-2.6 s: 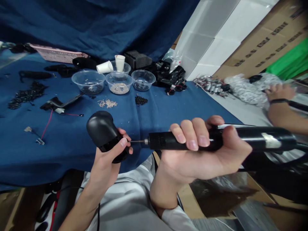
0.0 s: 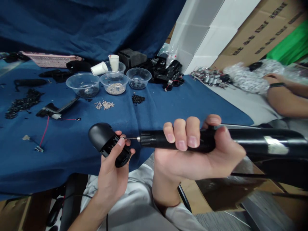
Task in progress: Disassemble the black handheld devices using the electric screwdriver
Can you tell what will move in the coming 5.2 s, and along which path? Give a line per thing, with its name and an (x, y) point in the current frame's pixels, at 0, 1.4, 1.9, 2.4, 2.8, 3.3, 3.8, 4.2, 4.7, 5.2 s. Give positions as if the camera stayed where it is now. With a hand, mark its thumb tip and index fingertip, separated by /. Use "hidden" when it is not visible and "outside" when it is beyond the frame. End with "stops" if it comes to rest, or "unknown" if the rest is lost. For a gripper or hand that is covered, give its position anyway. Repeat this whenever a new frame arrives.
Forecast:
black corded electric screwdriver: (212, 141) (199, 136) (163, 158) (184, 137) (202, 120) (155, 78) (151, 80) (199, 97) (185, 121) (183, 122)
black handheld device with rounded head: (108, 143) (111, 140) (116, 144) (112, 143) (109, 143) (104, 144) (100, 145) (97, 144) (84, 150) (80, 150)
left hand: (126, 137)/(118, 134) (130, 172)/(127, 142) (122, 182)/(130, 148) (116, 180)/(125, 147) (125, 158)/(124, 140) (116, 141)/(121, 136) (117, 141)/(117, 135) (119, 140)/(116, 134) (110, 144)/(104, 136) (113, 144)/(103, 138)
right hand: (233, 130)/(214, 127) (199, 124)/(211, 117) unknown

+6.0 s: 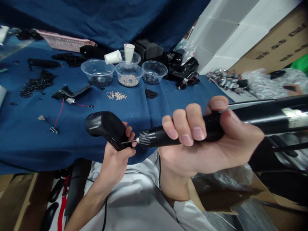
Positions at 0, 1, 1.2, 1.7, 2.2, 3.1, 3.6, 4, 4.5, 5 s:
black corded electric screwdriver: (214, 126) (199, 118) (199, 114) (215, 96) (183, 93) (222, 114) (224, 116) (231, 122) (228, 121) (227, 123)
black handheld device with rounded head: (110, 130) (118, 127) (117, 128) (114, 131) (114, 131) (110, 132) stops
left hand: (137, 149)/(125, 126) (134, 154)/(132, 141) (133, 154)/(131, 141) (133, 143)/(127, 129) (135, 135)/(129, 125) (137, 133)/(129, 127) (138, 133)/(128, 128) (137, 133)/(126, 128) (139, 134)/(128, 128) (143, 145)/(125, 127)
right hand: (224, 109)/(219, 112) (174, 102)/(186, 108) (169, 96)/(178, 107) (199, 85)/(203, 87) (175, 82)/(180, 88) (234, 98)/(219, 102) (234, 102)/(221, 105) (242, 107)/(228, 110) (238, 107)/(226, 107) (241, 108)/(227, 109)

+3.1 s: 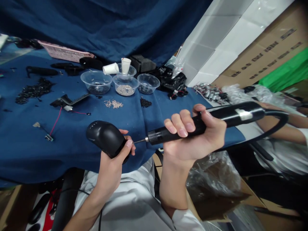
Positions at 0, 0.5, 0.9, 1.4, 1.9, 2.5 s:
black corded electric screwdriver: (203, 123) (204, 125) (209, 130) (208, 129) (207, 131) (196, 136)
left hand: (134, 139)/(126, 134) (135, 140)/(125, 135) (133, 139)/(124, 135) (135, 141)/(125, 135) (139, 152)/(123, 134) (137, 160)/(123, 135)
right hand: (209, 112)/(200, 114) (209, 115)/(202, 116) (215, 119)/(207, 120) (213, 119)/(206, 118) (214, 119)/(207, 119) (205, 129)/(198, 125)

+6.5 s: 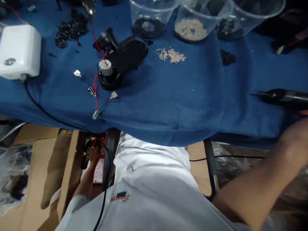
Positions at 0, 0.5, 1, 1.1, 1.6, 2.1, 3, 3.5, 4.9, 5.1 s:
black ribbed housing half: hidden hidden hidden (64, 151) (79, 120) hidden (147, 57) (157, 46) (184, 62) (187, 63)
black housing half with motor and red wires: (123, 63) (123, 63) (116, 76) (134, 80) (228, 93) (227, 83) stops

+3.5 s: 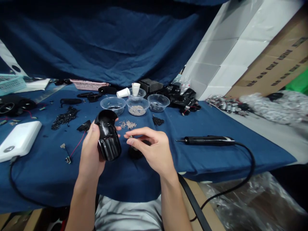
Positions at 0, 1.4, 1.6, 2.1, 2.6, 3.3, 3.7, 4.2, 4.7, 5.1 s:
black ribbed housing half: (108, 135) (117, 143) (119, 144) (118, 143) (121, 133) (107, 127) (97, 130) (97, 129) (111, 135) (117, 135)
left hand: (97, 120)/(111, 119) (106, 126)/(119, 119) (107, 127)/(120, 119) (106, 127)/(119, 119) (114, 123)/(125, 112) (115, 121)/(107, 108) (107, 115)/(105, 116) (108, 114)/(109, 114) (121, 125)/(121, 119) (127, 123)/(127, 120)
right hand: (124, 140)/(124, 136) (122, 136)/(121, 132) (123, 135)/(122, 132) (122, 135)/(121, 132) (124, 130)/(132, 123) (111, 119)/(109, 112) (149, 99)/(152, 96) (147, 97)/(151, 95) (132, 128)/(130, 122) (136, 132)/(132, 126)

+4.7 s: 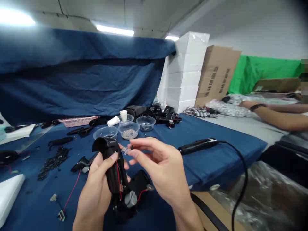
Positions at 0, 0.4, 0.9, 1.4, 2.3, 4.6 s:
black ribbed housing half: (112, 164) (118, 163) (118, 159) (117, 159) (122, 162) hidden
left hand: (120, 151)/(119, 147) (125, 149)/(124, 146) (129, 148)/(123, 143) (128, 150)/(121, 145) (130, 149)/(127, 154) unknown
right hand: (131, 151)/(128, 145) (135, 154)/(131, 149) (134, 152)/(132, 149) (135, 152)/(133, 147) (131, 155)/(133, 153) (134, 167)/(126, 174)

